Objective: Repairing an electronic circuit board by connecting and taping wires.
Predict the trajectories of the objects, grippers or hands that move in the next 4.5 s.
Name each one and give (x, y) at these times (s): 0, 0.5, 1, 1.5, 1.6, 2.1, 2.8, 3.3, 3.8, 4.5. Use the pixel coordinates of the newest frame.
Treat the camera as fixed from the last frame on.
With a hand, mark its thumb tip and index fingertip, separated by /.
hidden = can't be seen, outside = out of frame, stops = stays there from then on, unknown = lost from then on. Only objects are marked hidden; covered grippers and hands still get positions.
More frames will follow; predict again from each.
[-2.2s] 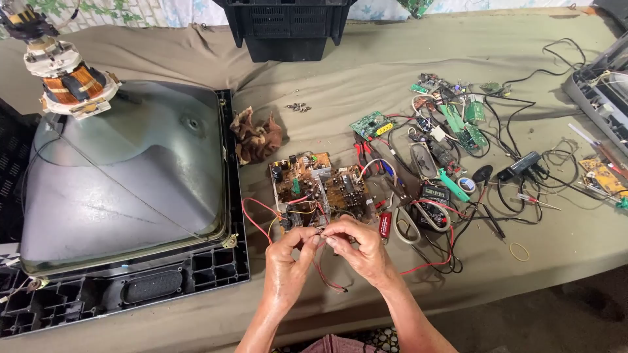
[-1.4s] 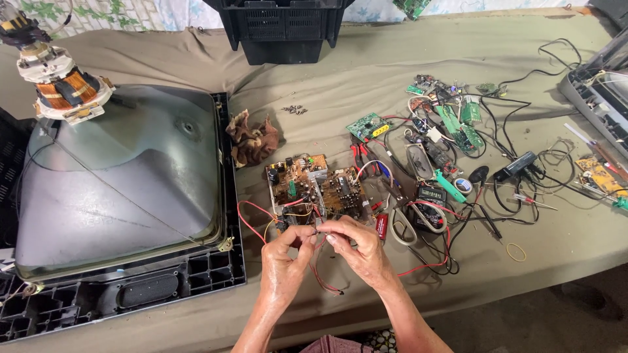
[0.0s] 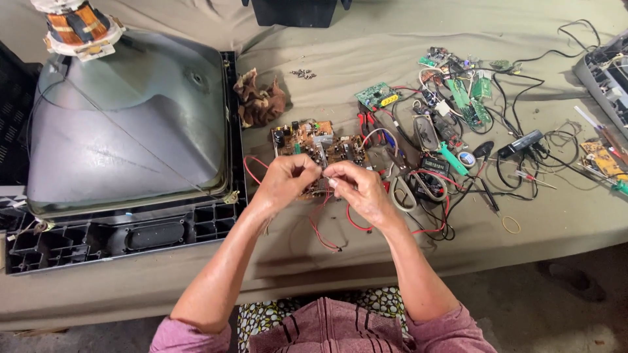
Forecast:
thin grey wire: (330, 192) (330, 191) (334, 190) (342, 187) (343, 187) (345, 183) (346, 186) (345, 184) (338, 184) (334, 186)
left hand: (316, 170)/(315, 181) (318, 166)/(319, 173) (319, 165)/(327, 163) (328, 161)/(335, 158) (330, 162)/(336, 159) (333, 160)/(338, 161) (330, 167)/(333, 168) (326, 175)/(330, 174) (321, 174)/(327, 171) (321, 168)/(329, 167)
right hand: (332, 183)/(326, 176) (330, 176)/(324, 166) (331, 164)/(327, 156) (345, 154)/(343, 150) (345, 154)/(343, 153) (342, 158)/(340, 154) (342, 163)/(339, 160) (335, 171)/(331, 162) (335, 166)/(333, 163) (337, 155)/(327, 147)

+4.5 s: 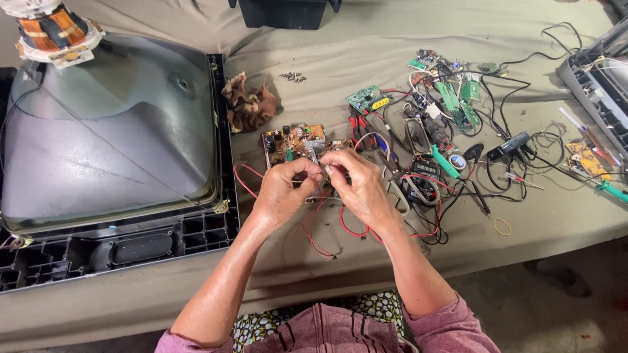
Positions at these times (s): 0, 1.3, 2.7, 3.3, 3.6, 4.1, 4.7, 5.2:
thin grey wire: (329, 198) (334, 201) (328, 208) (328, 202) (328, 199) (316, 192) (317, 182) (316, 184)
left hand: (316, 179)/(323, 178) (324, 189)/(323, 189) (316, 184)/(318, 189) (314, 185)/(317, 187) (312, 184)/(314, 188) (307, 173)/(310, 179) (300, 167)/(302, 171) (291, 197)/(295, 201)
right hand: (331, 167)/(322, 159) (332, 178)/(327, 176) (320, 173)/(315, 175) (330, 169)/(321, 167) (324, 173)/(317, 168) (319, 208)/(313, 192) (335, 191)/(333, 189) (337, 182)/(330, 181)

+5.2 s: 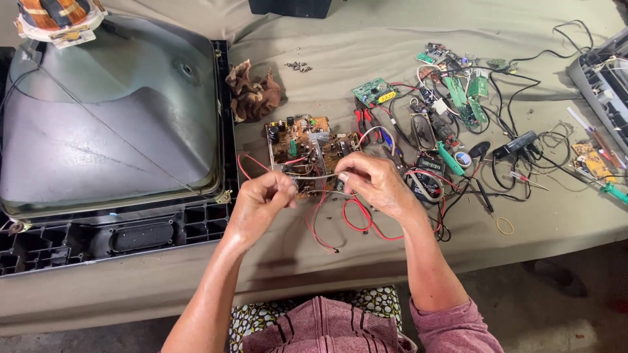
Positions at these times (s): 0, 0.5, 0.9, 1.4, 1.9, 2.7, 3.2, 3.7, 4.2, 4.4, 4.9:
thin grey wire: (322, 177) (317, 176) (327, 170) (333, 164) (335, 179) (363, 176) (337, 171) (331, 188) (345, 194) (347, 193) (330, 203)
thin dark blue wire: hidden hidden hidden hidden hidden (320, 195) (320, 195) (295, 207) (307, 215) (301, 221) (295, 227)
left hand: (296, 190)/(300, 194) (278, 180)/(284, 184) (299, 193)/(301, 198) (322, 186)/(319, 187) (315, 188)/(320, 185) (319, 236)/(308, 234) (321, 239)/(318, 235) (308, 233)/(311, 228) (307, 224)/(314, 222) (300, 222)/(306, 220) (312, 240)/(319, 242)
right hand: (343, 176)/(336, 175) (345, 178)/(337, 181) (341, 189)/(334, 190) (329, 195)/(324, 181) (322, 183)/(321, 180) (351, 169)/(350, 170) (361, 175)/(359, 174) (375, 227)/(372, 230) (351, 242)/(349, 242) (364, 228)/(361, 230) (341, 228)/(342, 234)

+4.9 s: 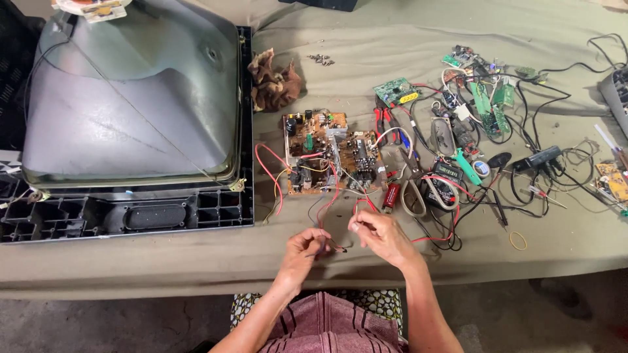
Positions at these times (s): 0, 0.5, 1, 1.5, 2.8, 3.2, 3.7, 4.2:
thin grey wire: (356, 203) (352, 224) (352, 224) (352, 224) (352, 224) (348, 222) (345, 221) (359, 211)
thin dark blue wire: (313, 224) (314, 237) (314, 237) (314, 237) (314, 237) (314, 237) hidden hidden
thin yellow wire: (276, 183) (282, 182) (283, 175) (276, 173) (271, 134) (306, 146) (302, 154) (331, 173)
thick red wire: (258, 155) (258, 155) (259, 153) (285, 156) (292, 170) (283, 160) (270, 147) (270, 147)
left hand: (323, 236)/(330, 239) (287, 203)/(285, 191) (281, 192)/(288, 186) (274, 188)/(281, 183) (283, 156)/(287, 143) (305, 162)/(304, 161) (303, 168)/(313, 153) (331, 186)/(336, 173)
right hand: (353, 228)/(354, 234) (372, 232)/(355, 227) (304, 159)/(293, 148) (289, 142)/(279, 140) (297, 163)/(282, 143) (324, 200)/(310, 203) (332, 197)/(325, 192) (367, 184)/(355, 177)

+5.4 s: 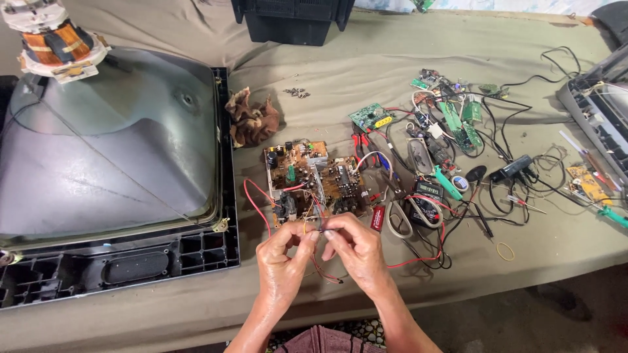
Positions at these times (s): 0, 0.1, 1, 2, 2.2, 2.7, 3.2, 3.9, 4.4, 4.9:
thin grey wire: (325, 225) (323, 232) (330, 232) (331, 230) (330, 227) (330, 228) (330, 232) (329, 234) (327, 246) (325, 249)
left hand: (314, 233)/(313, 238) (312, 234)/(309, 240) (285, 295)/(311, 274) (284, 278)/(312, 269) (304, 272)/(302, 275) (286, 236)/(301, 216) (280, 268)/(303, 255) (295, 232)/(303, 217) (304, 228)/(316, 214) (313, 233)/(322, 220)
right hand: (325, 233)/(325, 231) (325, 240)/(322, 225) (339, 227)/(334, 225) (353, 219)/(348, 217) (356, 219)/(351, 216) (353, 220)/(349, 217) (356, 214)/(351, 213) (343, 220)/(340, 219) (330, 229)/(326, 224) (327, 234)/(326, 229)

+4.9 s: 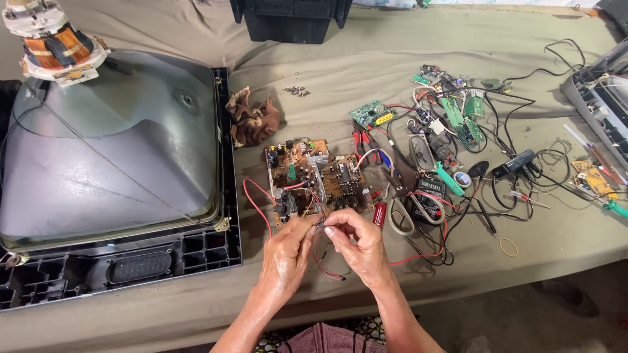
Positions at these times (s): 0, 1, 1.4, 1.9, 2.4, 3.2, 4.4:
left hand: (313, 229)/(321, 216) (318, 228)/(320, 237) (319, 221)/(317, 236) (316, 223)/(317, 234) (318, 226)/(318, 234) (315, 223)/(316, 238) (317, 225)/(319, 233)

